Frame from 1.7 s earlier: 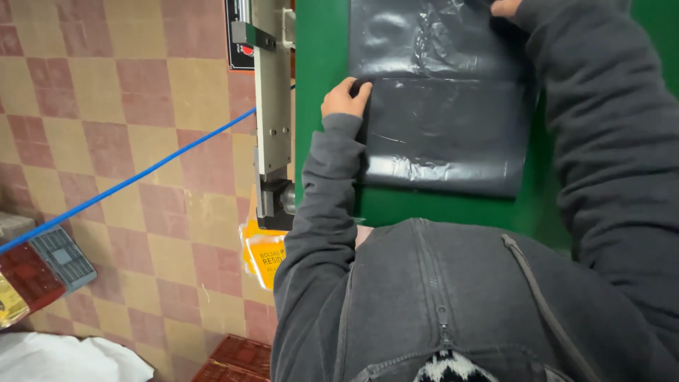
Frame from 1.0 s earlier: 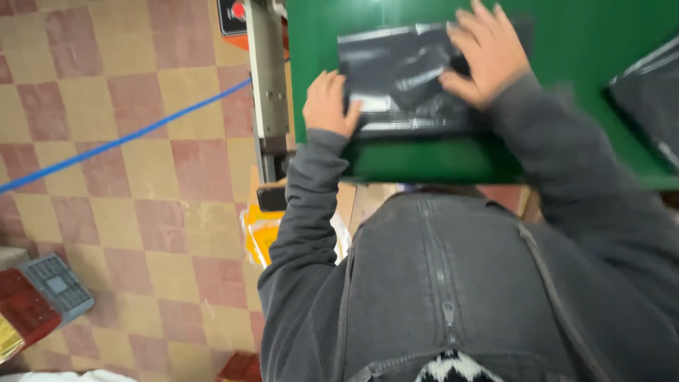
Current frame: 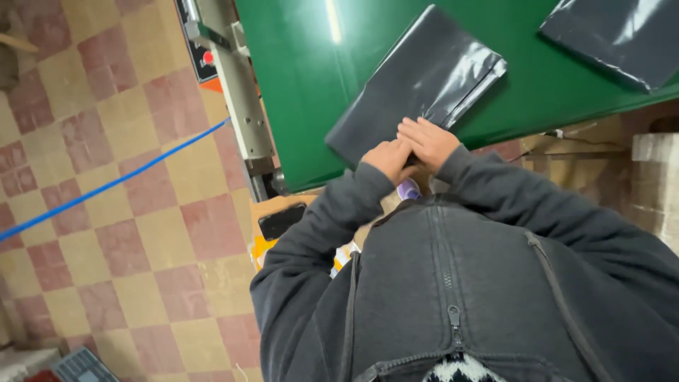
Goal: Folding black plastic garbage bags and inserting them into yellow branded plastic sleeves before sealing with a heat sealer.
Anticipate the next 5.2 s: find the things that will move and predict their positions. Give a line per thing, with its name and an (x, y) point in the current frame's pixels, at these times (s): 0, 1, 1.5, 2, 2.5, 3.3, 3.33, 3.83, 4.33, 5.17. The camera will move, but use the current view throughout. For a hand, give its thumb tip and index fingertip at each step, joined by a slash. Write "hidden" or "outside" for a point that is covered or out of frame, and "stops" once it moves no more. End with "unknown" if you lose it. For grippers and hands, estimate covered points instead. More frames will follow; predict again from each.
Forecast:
black garbage bag bundle: (419, 90) (449, 79) (451, 84) (453, 88) (518, 118) (459, 141) (457, 140) (451, 138) (434, 130) (413, 205)
yellow printed plastic sleeve: (288, 266) (288, 266) (294, 273) (289, 279) (367, 79) (386, 68) (385, 68) (377, 64) (376, 73) (340, 224)
left hand: (408, 158)/(402, 149) (423, 58)/(406, 59) (331, 242)/(327, 247) (307, 254)/(309, 252) (417, 81)/(412, 82) (449, 76)/(446, 69) (451, 78)/(450, 70) (439, 82)/(435, 75) (380, 135)/(377, 137) (336, 266)/(349, 275)
right hand: (409, 160)/(403, 130) (451, 66)/(454, 17) unknown

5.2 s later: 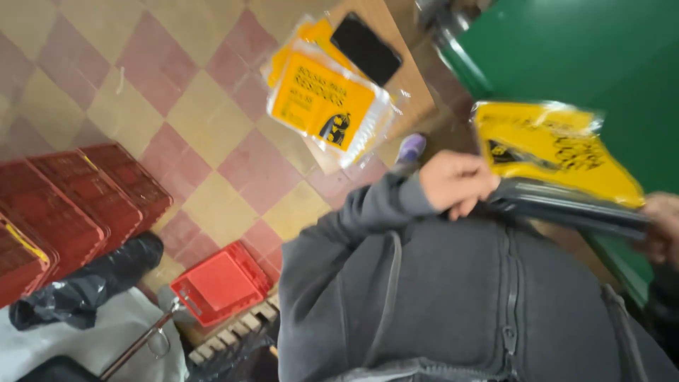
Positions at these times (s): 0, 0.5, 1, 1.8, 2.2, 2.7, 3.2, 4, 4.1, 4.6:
black garbage bag bundle: (568, 208) hidden hidden hidden hidden hidden hidden (628, 285) (638, 299) outside
yellow printed plastic sleeve: (552, 154) (596, 112) (641, 69) stops
yellow printed plastic sleeve: (324, 103) (326, 88) (322, 91) outside outside outside outside (660, 241) (658, 238) outside
left hand: (494, 174)/(483, 190) (380, 122)/(373, 116) (356, 105)/(352, 103) outside outside outside outside (639, 256)/(627, 247) (652, 262)/(633, 256) outside

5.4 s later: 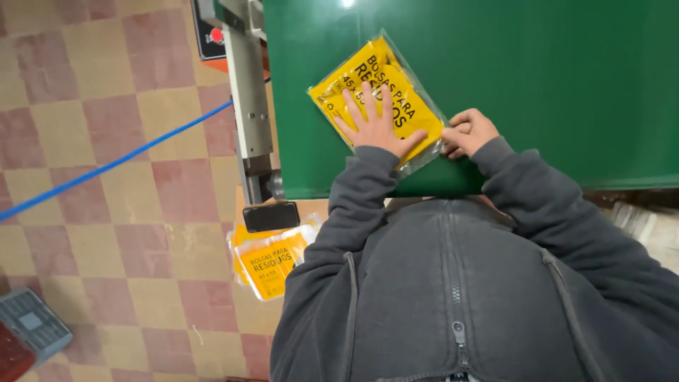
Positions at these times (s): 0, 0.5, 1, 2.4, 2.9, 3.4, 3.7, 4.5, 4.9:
yellow printed plastic sleeve: (366, 85) (420, 98) hidden (665, 276) outside outside outside stops
yellow printed plastic sleeve: (384, 111) (429, 114) outside (614, 322) (640, 331) (678, 351) outside stops
left hand: (425, 131)/(384, 85) (458, 146)/(436, 91) outside outside outside outside outside outside outside
right hand: (447, 132)/(451, 129) (490, 139)/(497, 137) outside outside outside outside outside outside outside

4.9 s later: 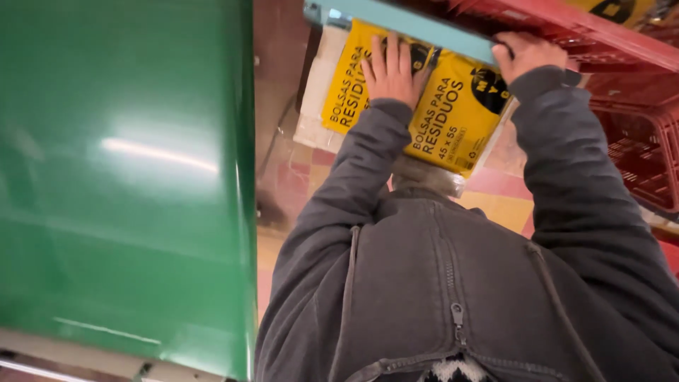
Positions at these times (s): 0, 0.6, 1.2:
light blue heat sealer arm: (440, 35) (479, 57) (480, 58)
left hand: (427, 73)/(411, 45) (411, 86)/(369, 64) (417, 117)/(378, 94)
right hand: (496, 48)/(501, 39) (500, 59)/(500, 50) (501, 64)/(500, 45)

